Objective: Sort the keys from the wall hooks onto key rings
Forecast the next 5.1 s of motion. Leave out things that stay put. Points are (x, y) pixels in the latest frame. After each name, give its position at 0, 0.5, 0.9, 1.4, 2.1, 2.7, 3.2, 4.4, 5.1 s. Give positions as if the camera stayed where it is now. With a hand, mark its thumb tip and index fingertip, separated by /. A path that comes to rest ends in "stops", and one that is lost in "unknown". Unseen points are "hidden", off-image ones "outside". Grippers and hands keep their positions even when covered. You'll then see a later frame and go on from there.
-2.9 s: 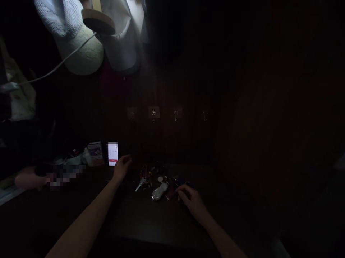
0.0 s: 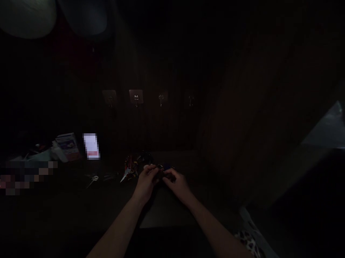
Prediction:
small dark key with ring: (161, 173) (164, 175) (165, 173) (166, 173) (166, 174) (166, 174) (167, 175) (119, 147) (106, 108)
left hand: (158, 168)/(155, 167) (158, 171)/(156, 165) (157, 171)/(156, 166) (159, 173)/(159, 167) (159, 174)/(159, 167) (164, 177)/(164, 170) (165, 177)/(169, 174) (117, 142)/(119, 142) (109, 107)/(104, 106)
right hand: (164, 178)/(162, 175) (167, 174)/(164, 172) (170, 172)/(168, 172) (174, 169)/(169, 170) (173, 171)/(169, 170) (170, 174)/(169, 176) (172, 174)/(169, 175) (172, 171)/(169, 172) (170, 172)/(167, 174)

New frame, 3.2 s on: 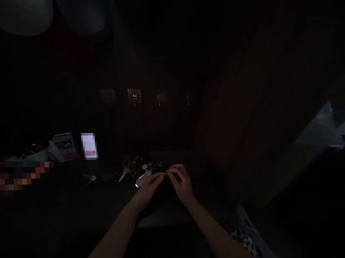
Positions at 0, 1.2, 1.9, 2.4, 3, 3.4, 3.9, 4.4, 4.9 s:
small dark key with ring: (165, 174) (117, 146) (104, 107) (108, 107) stops
left hand: (163, 176)/(167, 173) (115, 141)/(117, 141) (107, 106)/(102, 106) (111, 107)/(106, 107) (113, 111)/(107, 107) (115, 124)/(107, 118) (113, 149)/(112, 144) (120, 170)/(123, 168) (125, 179)/(127, 178)

